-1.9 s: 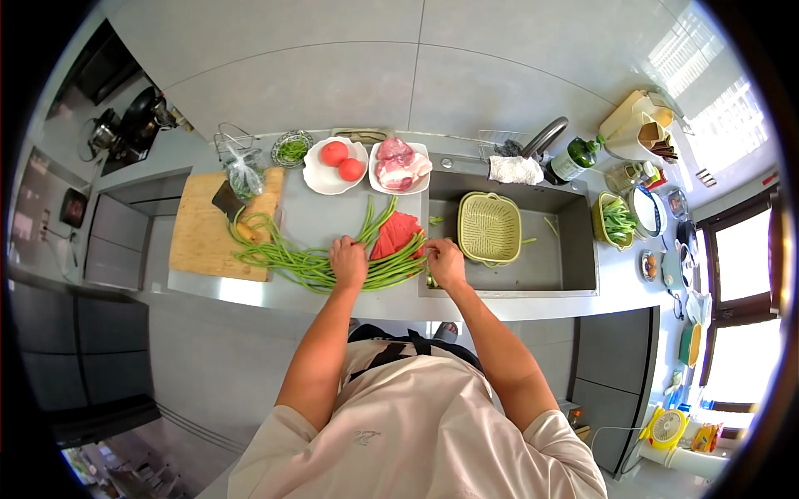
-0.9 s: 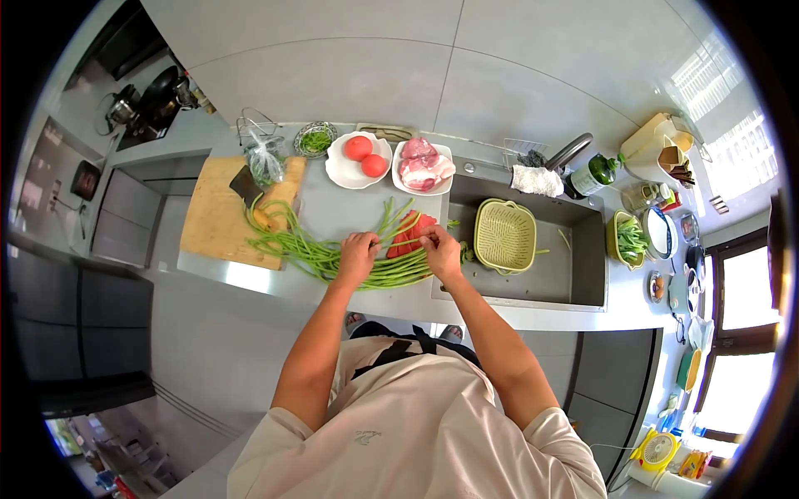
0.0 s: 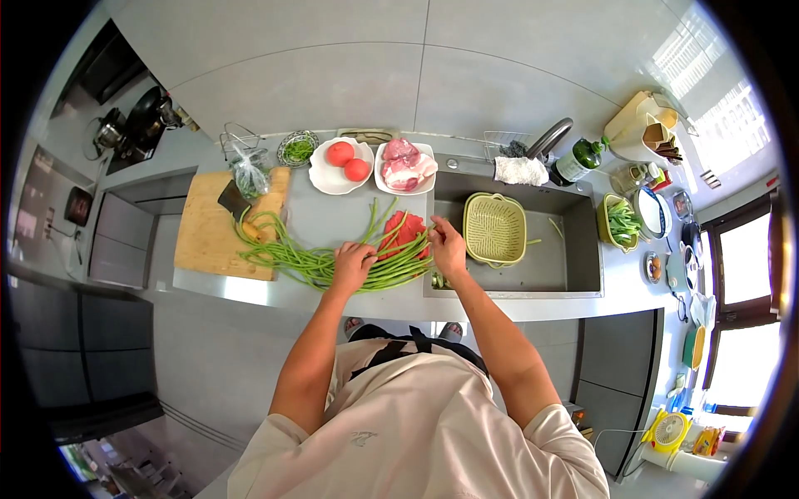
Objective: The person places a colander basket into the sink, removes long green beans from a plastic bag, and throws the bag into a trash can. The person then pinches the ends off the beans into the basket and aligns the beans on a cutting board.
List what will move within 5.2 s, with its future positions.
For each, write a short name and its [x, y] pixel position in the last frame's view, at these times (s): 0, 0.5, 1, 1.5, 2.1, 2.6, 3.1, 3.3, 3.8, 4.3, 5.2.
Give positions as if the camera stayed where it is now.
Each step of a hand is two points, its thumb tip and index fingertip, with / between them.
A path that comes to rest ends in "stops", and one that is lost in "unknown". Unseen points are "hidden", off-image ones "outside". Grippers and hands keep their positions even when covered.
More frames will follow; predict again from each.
left hand: [375, 260]/[373, 254] [376, 250]/[379, 239] [373, 250]/[376, 243] [369, 252]/[372, 245] [388, 259]/[384, 255] [371, 242]/[366, 231] [371, 246]/[370, 236] [373, 253]/[375, 241] [384, 262]/[384, 251] [388, 257]/[387, 252] [393, 281]/[381, 243]
right hand: [433, 233]/[434, 217] [432, 244]/[430, 236] [440, 236]/[436, 220] [427, 241]/[420, 232] [435, 238]/[433, 236] [440, 243]/[441, 231] [430, 244]/[429, 233] [424, 235]/[430, 215] [420, 239]/[421, 229] [431, 252]/[429, 248] [430, 260]/[428, 257]

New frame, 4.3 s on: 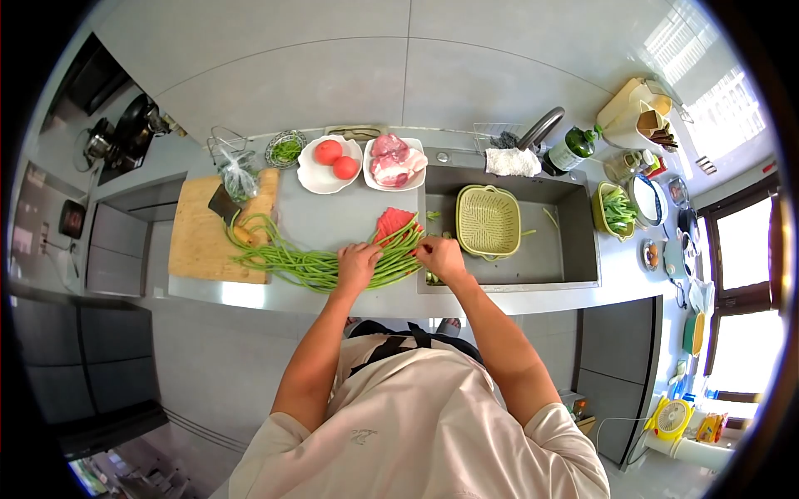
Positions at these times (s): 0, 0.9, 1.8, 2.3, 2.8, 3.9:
bunch of long green beans: [325, 266] [322, 267] [318, 269] [308, 266] stops
left hand: [380, 255]/[379, 250] [387, 279]/[373, 242] [295, 278]/[301, 266] [298, 305]/[305, 289] [298, 300]/[303, 296] [287, 297]/[289, 295]
right hand: [423, 248]/[421, 244] [423, 256]/[421, 253] [339, 287]/[335, 281] [338, 300]/[334, 291] [336, 289]/[335, 285] [322, 298]/[320, 293]

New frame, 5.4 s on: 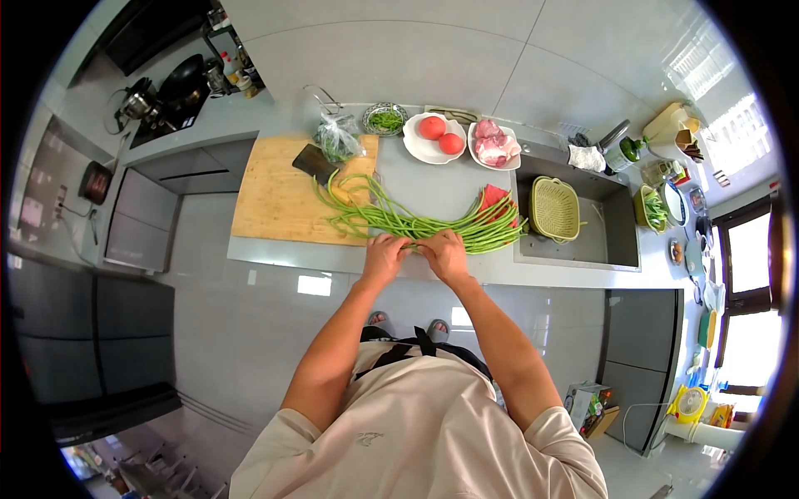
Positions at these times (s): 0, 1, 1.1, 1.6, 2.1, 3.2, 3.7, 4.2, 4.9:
bunch of long green beans: [412, 226] [427, 229] [433, 230] [445, 232] [427, 234] [432, 245] [441, 218] [424, 164] [316, 127]
left hand: [409, 250]/[409, 246] [446, 235]/[444, 231] [460, 235]/[456, 231] [517, 217]/[514, 210] [476, 220]/[465, 205] [470, 251]/[469, 235] [463, 229]/[461, 202] [413, 206]/[384, 166] [260, 140]/[254, 119]
right hand: [421, 250]/[421, 242] [480, 237]/[476, 236] [491, 237]/[490, 235] [538, 228]/[540, 223] [519, 235]/[520, 236] [488, 239]/[488, 239] [480, 188]/[482, 182] [442, 128]/[450, 112] [378, 73]/[384, 65]

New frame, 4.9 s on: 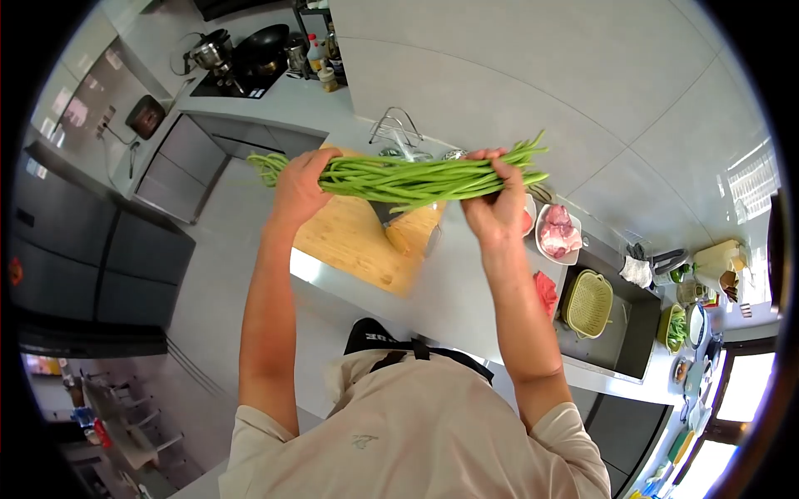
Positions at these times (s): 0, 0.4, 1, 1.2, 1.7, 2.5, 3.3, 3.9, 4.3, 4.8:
bunch of long green beans: [399, 178] [365, 207] [352, 208] [347, 206] [334, 203] [348, 209] [341, 206] [343, 205] [338, 202] [337, 202]
left hand: [337, 179]/[336, 155] [324, 214]/[327, 193] [324, 205]/[328, 184] [326, 226]/[332, 217] [309, 194]/[311, 189] [294, 198]/[297, 206] [296, 202]/[286, 198] [332, 220]/[336, 206] [331, 205]/[332, 190] [328, 180]/[329, 178]
right hand: [493, 162]/[501, 152] [420, 198]/[419, 196] [407, 231]/[419, 227] [363, 241]/[363, 229] [361, 220]/[363, 211] [382, 230]/[381, 220] [370, 225]/[366, 216] [362, 219]/[360, 212] [361, 204]/[362, 197] [379, 205]/[382, 198]

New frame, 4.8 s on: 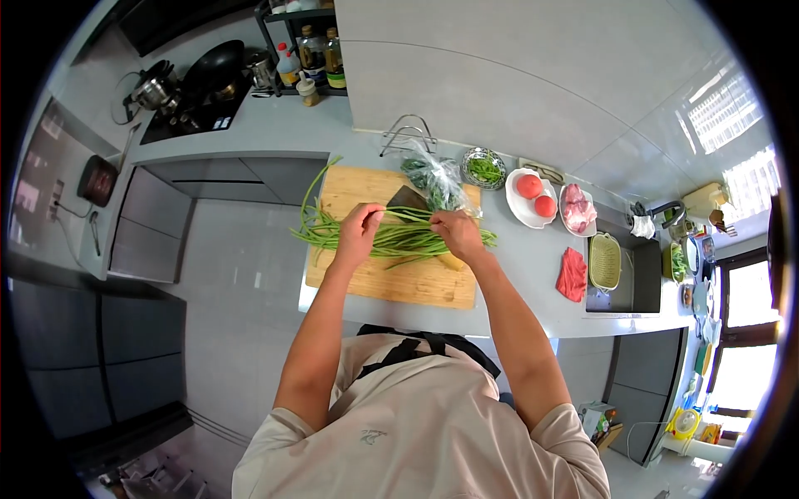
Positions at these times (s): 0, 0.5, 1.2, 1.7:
left hand: [383, 214]/[381, 211] [367, 223]/[345, 223] [342, 225]/[337, 218] [367, 228]/[361, 213]
right hand: [436, 227]/[436, 219] [455, 218]/[454, 214] [461, 233]/[457, 227] [469, 251]/[466, 243]

